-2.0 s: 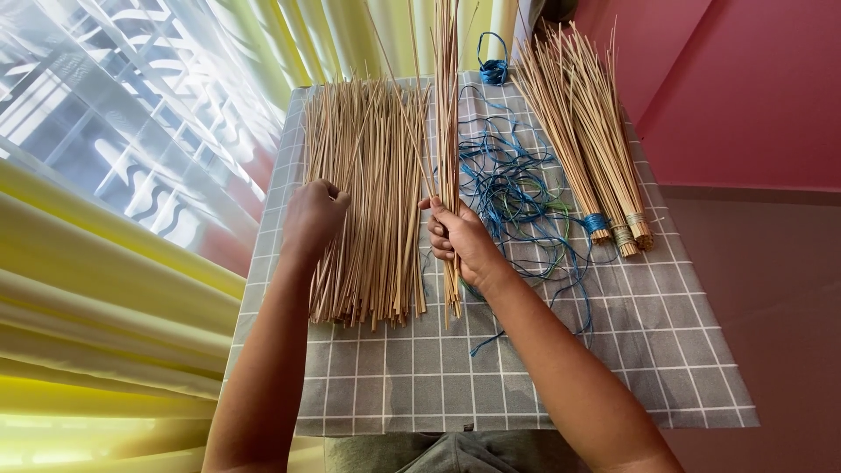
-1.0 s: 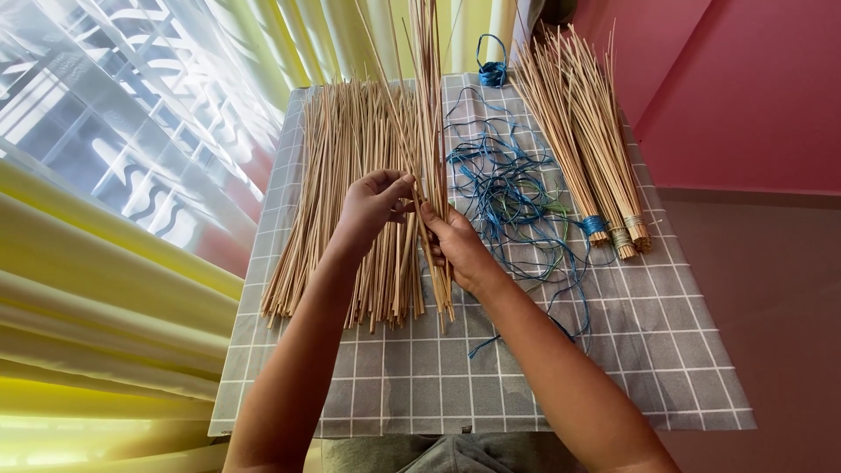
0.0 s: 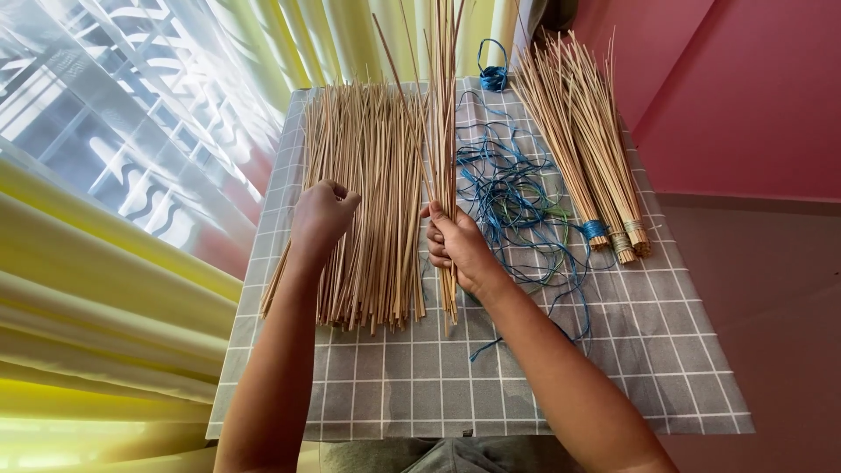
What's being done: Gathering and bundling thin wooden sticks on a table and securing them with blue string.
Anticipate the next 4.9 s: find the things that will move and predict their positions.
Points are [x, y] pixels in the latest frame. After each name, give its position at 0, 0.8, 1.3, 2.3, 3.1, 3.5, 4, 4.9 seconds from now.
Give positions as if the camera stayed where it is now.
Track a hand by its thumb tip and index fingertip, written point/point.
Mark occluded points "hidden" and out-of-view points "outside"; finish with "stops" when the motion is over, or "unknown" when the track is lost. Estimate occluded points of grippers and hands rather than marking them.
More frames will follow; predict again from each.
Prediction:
untied bunch of thin wooden sticks: [443, 155] [438, 157] [443, 156] [419, 150] [405, 116] [388, 109] [356, 100] [373, 102]
left hand: [353, 197]/[346, 202] [361, 191]/[350, 195] [358, 189]/[347, 197] [444, 165]/[447, 186] [444, 113]/[438, 137] [421, 99]/[425, 112] [378, 59]/[387, 82] [399, 71]/[404, 86]
right hand: [435, 201]/[423, 213] [429, 210]/[423, 222] [430, 206]/[424, 214] [412, 223]/[403, 233] [449, 197]/[403, 223] [443, 199]/[404, 228] [460, 196]/[402, 220] [439, 219]/[413, 213]

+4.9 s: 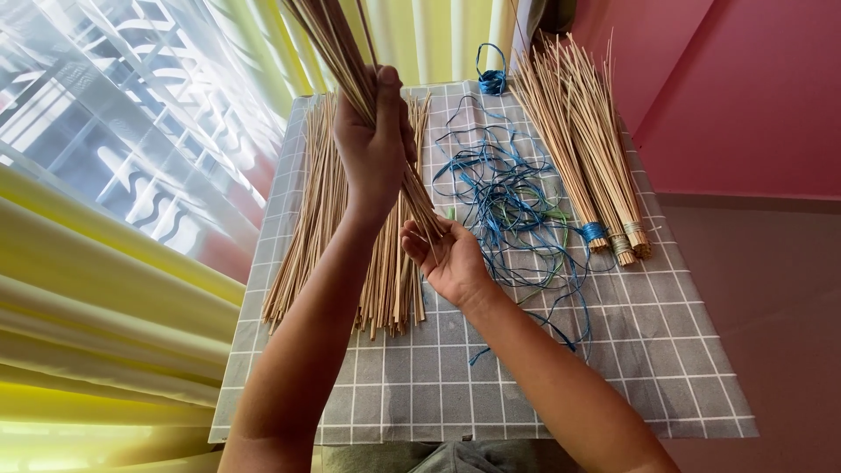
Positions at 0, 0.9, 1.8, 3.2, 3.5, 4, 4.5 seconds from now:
untied bunch of thin wooden sticks: [368, 108] [420, 133] [420, 131] [435, 136] [438, 137] [433, 139] [444, 139]
left hand: [391, 77]/[396, 92] [469, 158]/[454, 167] [461, 136]/[457, 160] [406, 191]/[398, 207] [393, 218]/[384, 223] [411, 188]/[416, 199] [413, 225]/[397, 230]
right hand: [437, 221]/[412, 216] [444, 208]/[425, 215] [429, 215]/[429, 246] [428, 214]/[438, 226] [426, 218]/[435, 229] [417, 206]/[427, 230] [422, 211]/[427, 225]

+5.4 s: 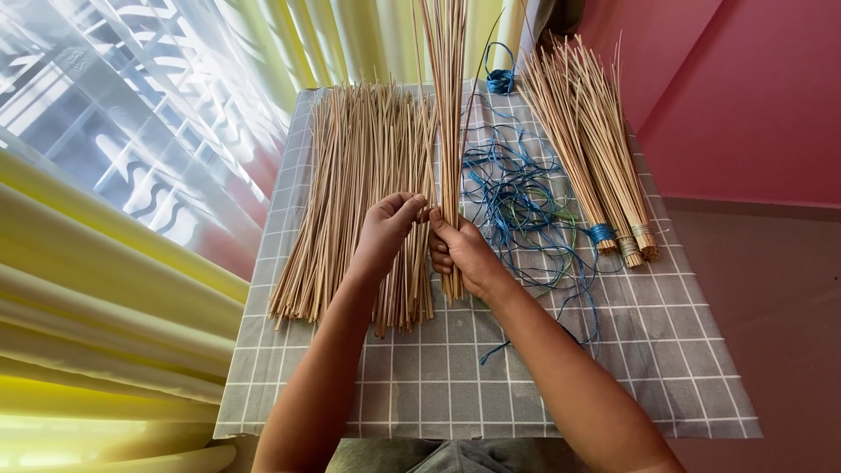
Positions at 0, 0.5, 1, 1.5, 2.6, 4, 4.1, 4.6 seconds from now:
untied bunch of thin wooden sticks: [449, 142] [466, 142] [467, 142] [439, 147] [434, 146] [470, 144] stops
left hand: [424, 196]/[429, 199] [392, 221]/[376, 219] [375, 219]/[368, 226] [405, 193]/[405, 196] [403, 188]/[408, 195] [410, 215]/[403, 234] [400, 229]/[382, 232] [389, 224]/[377, 234]

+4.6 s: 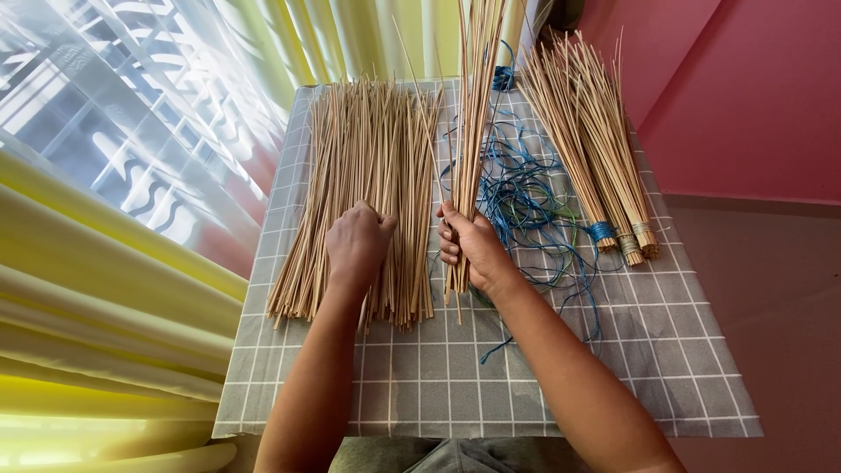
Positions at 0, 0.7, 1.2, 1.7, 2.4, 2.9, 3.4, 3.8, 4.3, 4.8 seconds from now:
untied bunch of thin wooden sticks: [470, 142] [469, 141] [428, 148] [436, 149] [462, 146] [462, 146] [458, 145] [426, 151] [463, 146] [440, 150]
left hand: [388, 223]/[377, 233] [390, 202]/[381, 205] [414, 196]/[408, 200] [397, 203]/[388, 211] [393, 209]/[385, 214] [395, 213]/[386, 218] [363, 202]/[357, 210] [412, 190]/[410, 189] [405, 228]/[388, 235] [423, 196]/[428, 199]
right hand: [442, 202]/[438, 213] [443, 203]/[438, 212] [418, 215]/[423, 228] [428, 211]/[432, 228] [441, 200]/[433, 213] [438, 204]/[434, 216] [436, 204]/[430, 219] [424, 214]/[425, 229] [440, 204]/[437, 215] [428, 212]/[428, 222]

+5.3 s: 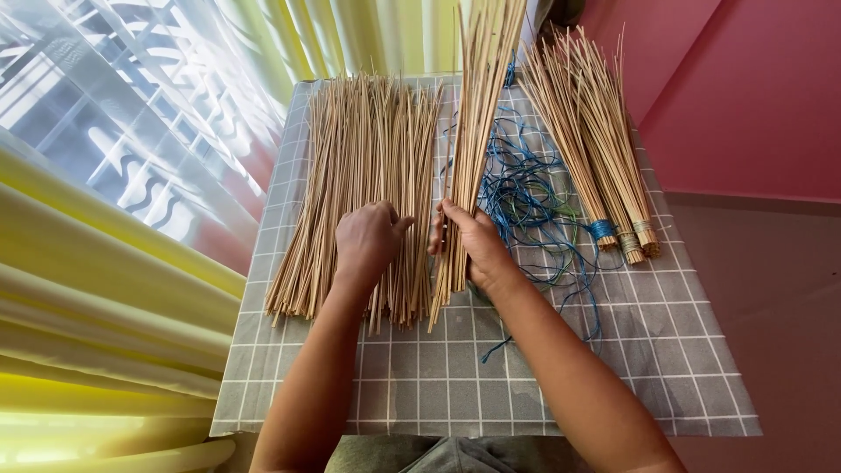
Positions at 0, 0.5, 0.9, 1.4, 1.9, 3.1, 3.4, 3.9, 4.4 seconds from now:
left hand: [410, 227]/[394, 232] [391, 225]/[385, 226] [426, 227]/[434, 221] [404, 219]/[403, 214] [408, 220]/[410, 220] [418, 228]/[408, 229] [418, 216]/[410, 219] [433, 195]/[436, 200] [406, 204]/[403, 205]

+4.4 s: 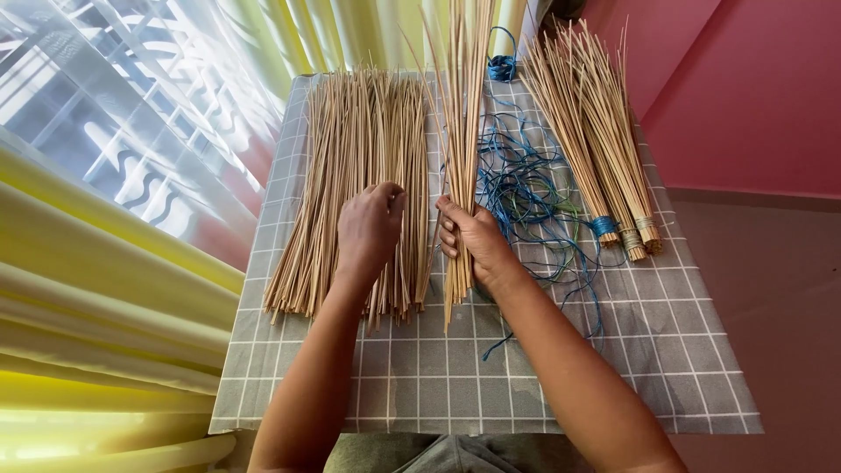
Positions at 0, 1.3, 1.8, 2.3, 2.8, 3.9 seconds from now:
untied bunch of thin wooden sticks: [463, 147] [478, 141] [482, 141] [496, 135] [481, 140] [507, 137]
left hand: [405, 201]/[403, 202] [404, 154]/[402, 156] [404, 160]/[404, 164] [420, 93]/[419, 104] [412, 107]/[405, 107] [434, 328]/[426, 296]
right hand: [437, 200]/[440, 207] [447, 197]/[446, 205] [446, 197]/[445, 203] [454, 190]/[446, 195] [455, 194]/[449, 201] [470, 172]/[460, 179]

